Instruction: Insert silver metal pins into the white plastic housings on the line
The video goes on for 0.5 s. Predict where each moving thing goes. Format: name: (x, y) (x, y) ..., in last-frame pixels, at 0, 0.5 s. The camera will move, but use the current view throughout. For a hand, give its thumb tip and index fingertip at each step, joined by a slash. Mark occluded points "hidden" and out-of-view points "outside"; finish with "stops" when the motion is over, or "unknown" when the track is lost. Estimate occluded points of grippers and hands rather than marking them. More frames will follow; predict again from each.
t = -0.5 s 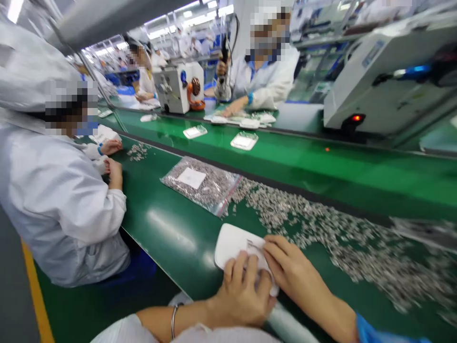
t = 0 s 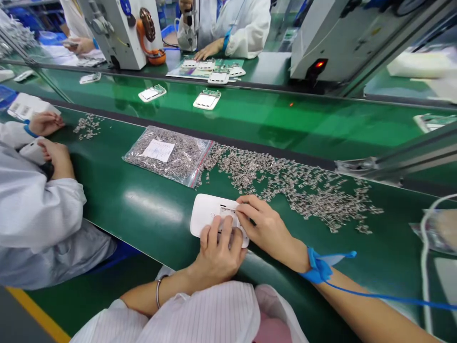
right hand: (239, 209)/(235, 215) (246, 216)/(239, 213)

